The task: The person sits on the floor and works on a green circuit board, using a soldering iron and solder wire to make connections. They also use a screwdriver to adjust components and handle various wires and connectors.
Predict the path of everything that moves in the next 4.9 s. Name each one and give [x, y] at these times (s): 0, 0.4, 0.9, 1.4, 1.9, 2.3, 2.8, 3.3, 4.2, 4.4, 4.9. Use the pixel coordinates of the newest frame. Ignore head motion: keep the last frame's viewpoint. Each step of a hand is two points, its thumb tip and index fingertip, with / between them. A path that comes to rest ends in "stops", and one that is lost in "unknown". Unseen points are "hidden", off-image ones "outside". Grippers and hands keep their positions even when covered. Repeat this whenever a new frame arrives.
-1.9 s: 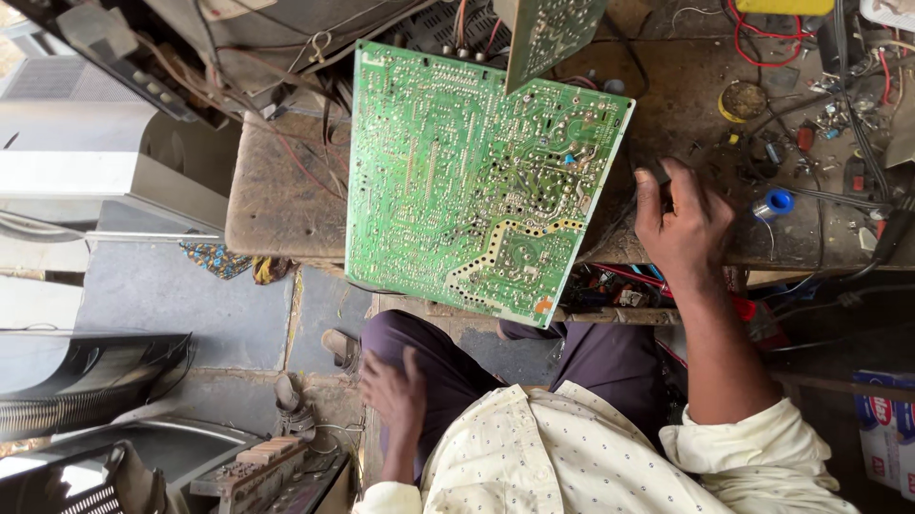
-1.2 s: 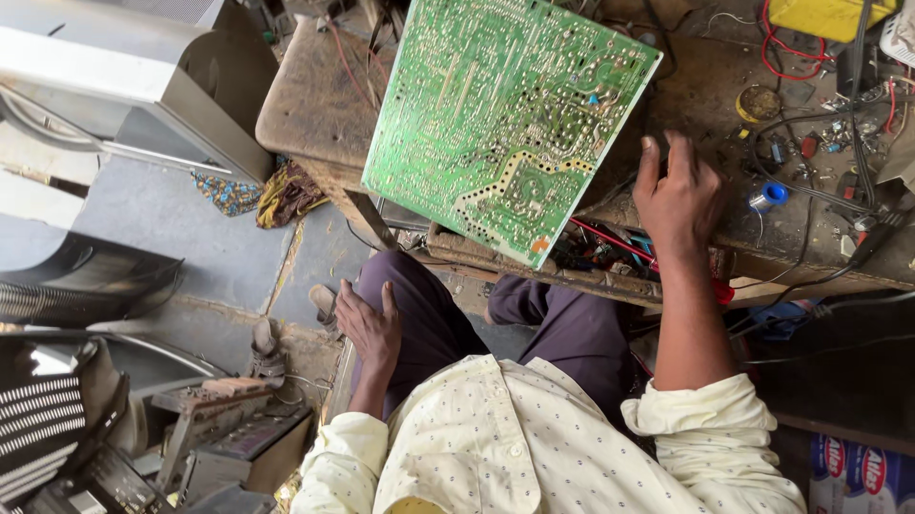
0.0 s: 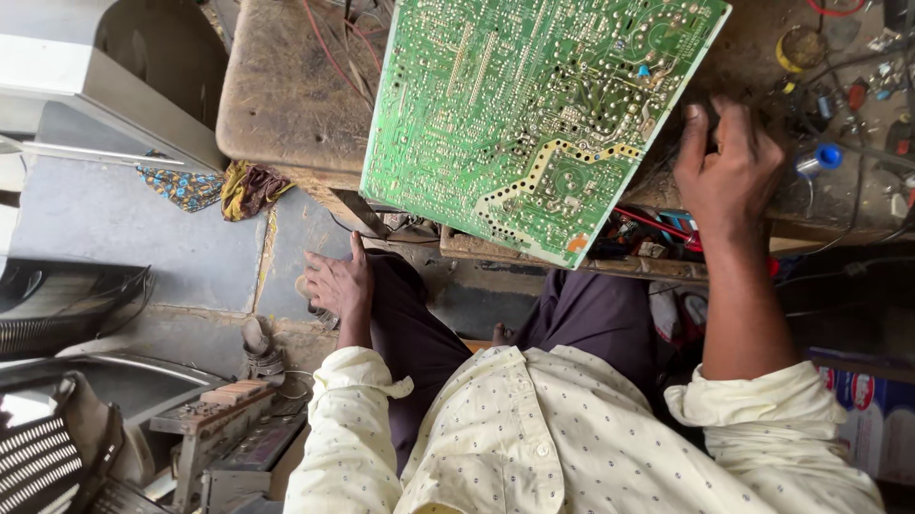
left hand: [357, 232]/[298, 252] [370, 232]/[320, 249] [390, 244]/[345, 241] [381, 224]/[332, 234] [380, 261]/[325, 262] [390, 260]/[338, 259] [400, 254]/[351, 251] [400, 256]/[351, 252] [394, 254]/[350, 251] stops
right hand: [701, 112]/[714, 105] [725, 127]/[728, 113] [721, 129]/[728, 113] [708, 109]/[713, 101] [702, 111]/[705, 101] [710, 110]/[710, 101] [722, 112]/[722, 110] [720, 115]/[720, 117] [706, 121]/[712, 132] [714, 118]/[728, 112] [716, 115]/[733, 98]

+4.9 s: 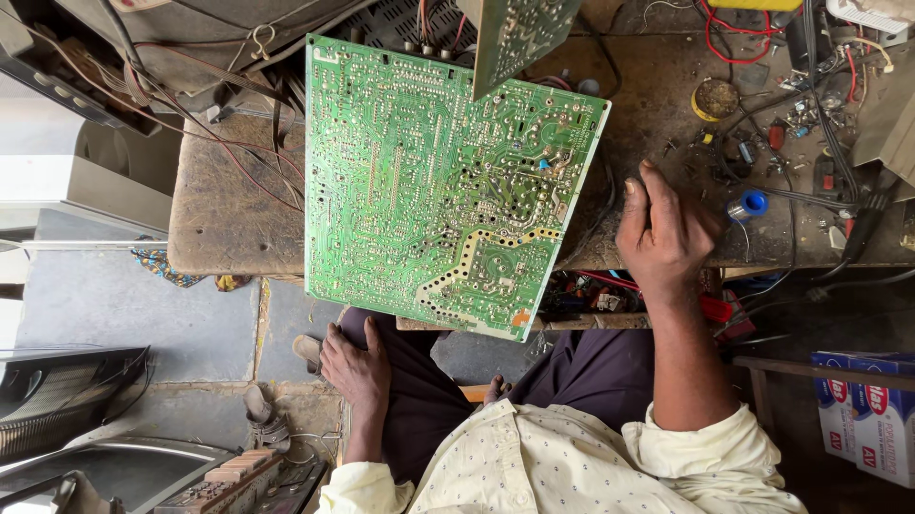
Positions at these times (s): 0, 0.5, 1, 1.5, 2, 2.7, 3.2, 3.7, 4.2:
wooden tool drawer: [579, 303] [579, 303] [579, 303] [579, 303] [566, 315] [569, 315] [562, 336] [553, 335] [553, 335]
right hand: [637, 178]/[648, 163] [635, 179]/[647, 163] [636, 178]/[647, 162] [637, 184]/[648, 166] [580, 330]/[591, 305] [566, 348]/[588, 318] [571, 359]/[585, 354] [563, 316]/[566, 318] [563, 314]/[559, 294]

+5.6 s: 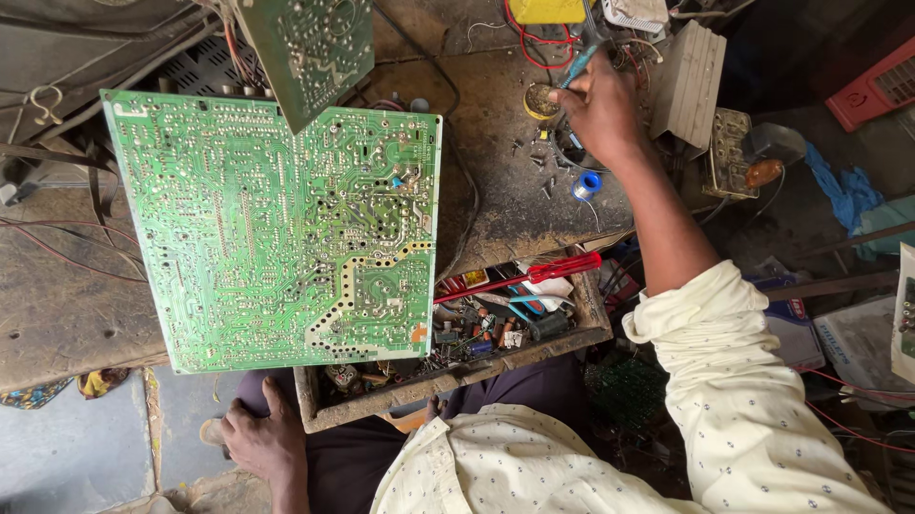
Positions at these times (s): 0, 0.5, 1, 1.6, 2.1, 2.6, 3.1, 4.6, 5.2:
small blue-handled screwdriver: [579, 66] [579, 67] [612, 54] [643, 231] [572, 260] [523, 234] [445, 239] stops
left hand: [269, 380]/[237, 402] [270, 381]/[238, 402] [274, 376]/[250, 396] [216, 382]/[170, 391] [158, 238]/[72, 218] [158, 229]/[104, 205] [215, 226]/[180, 194] [252, 234]/[224, 196] [256, 237]/[226, 198]
right hand: [555, 93]/[579, 63] [556, 91]/[586, 44] [600, 68]/[602, 68] [599, 235]/[619, 223] [557, 266]/[570, 258] [521, 241]/[557, 223] [445, 253]/[471, 245] [445, 245]/[466, 238] [450, 243]/[467, 233]

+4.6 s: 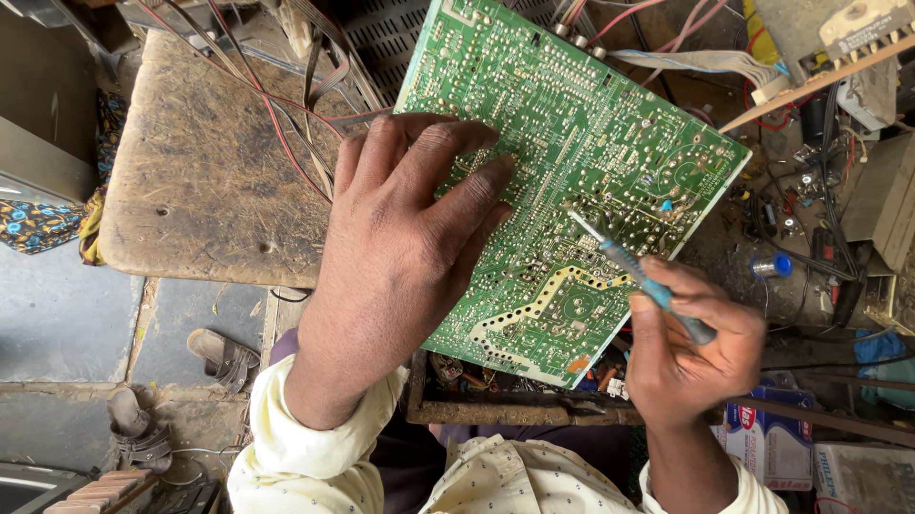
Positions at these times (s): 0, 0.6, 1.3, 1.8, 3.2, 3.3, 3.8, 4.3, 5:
small blue-handled screwdriver: [643, 278] [643, 275] [668, 262] [653, 271] [834, 231] [788, 236] [721, 244] stops
blue spool of solder wire: [772, 266] [772, 266] [772, 266] [772, 266] [772, 266] [772, 266] [772, 266] [772, 266] [665, 353]
left hand: [505, 214]/[511, 161] [506, 218]/[512, 163] [510, 217]/[514, 164] [508, 220]/[512, 163] [493, 218]/[482, 180] [486, 226]/[471, 188] [417, 238]/[416, 198] [430, 242]/[437, 193] [661, 407]/[696, 295]
right hand: [645, 289]/[689, 296] [651, 289]/[689, 289] [680, 280]/[718, 282] [674, 282]/[694, 280] [818, 263]/[841, 274] [783, 260]/[800, 268] [826, 295]/[864, 299] [780, 299]/[802, 302] [673, 362]/[699, 327]

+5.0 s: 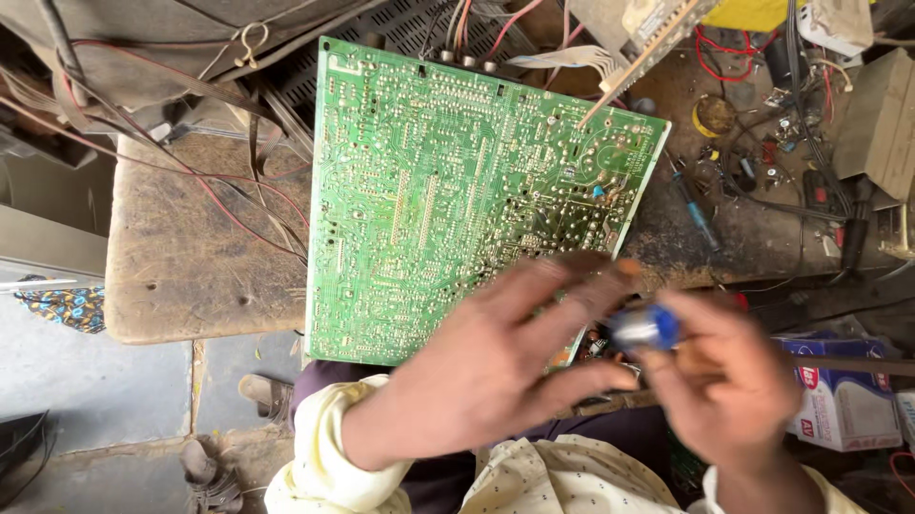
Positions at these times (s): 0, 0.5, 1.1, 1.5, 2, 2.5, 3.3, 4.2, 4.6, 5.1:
blue spool of solder wire: [646, 327] [604, 336] [372, 254] [362, 241] [360, 237] [370, 245] [353, 253] [329, 252] [337, 249] [364, 240]
black-handled soldering iron: [855, 236] [855, 236] [855, 236] [856, 233] [846, 326] [831, 465] outside outside outside outside
left hand: [611, 382]/[618, 271] [602, 371]/[613, 298] [409, 264]/[396, 231] [402, 232]/[365, 209] [396, 224]/[360, 209] [405, 227]/[374, 213] [389, 244]/[358, 221] [379, 250]/[350, 234] [379, 254]/[327, 215] [398, 224]/[370, 212]
right hand: [659, 335]/[677, 296] [628, 337]/[645, 313] [845, 271]/[862, 282] [841, 262]/[857, 259] [880, 298]/[873, 303] outside/[906, 375] outside [855, 173]/[859, 170] [874, 173]/[876, 173] [876, 298]/[854, 277]

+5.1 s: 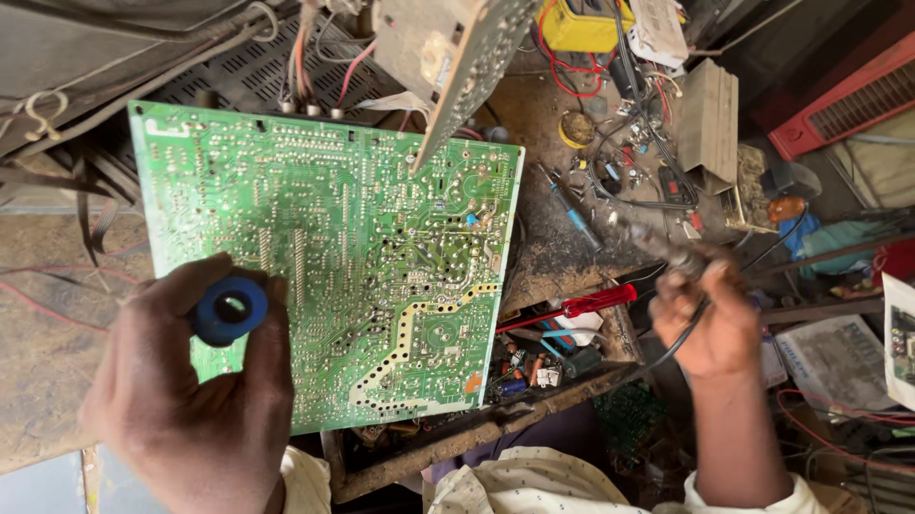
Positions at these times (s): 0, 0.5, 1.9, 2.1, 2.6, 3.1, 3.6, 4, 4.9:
blue spool of solder wire: [230, 308] [249, 290] [324, 278] [330, 278] [340, 275] stops
black-handled soldering iron: [681, 257] [638, 258] [559, 249] stops
left hand: [267, 285]/[228, 279] [275, 290]/[231, 258] [341, 288]/[298, 248] [346, 288]/[302, 247] [354, 285]/[311, 242] stops
right hand: [723, 271]/[704, 255] [682, 282]/[667, 258] [614, 261]/[609, 258] [610, 259]/[606, 254] [602, 255]/[600, 248] [599, 257]/[599, 244] [600, 261]/[601, 247] stops

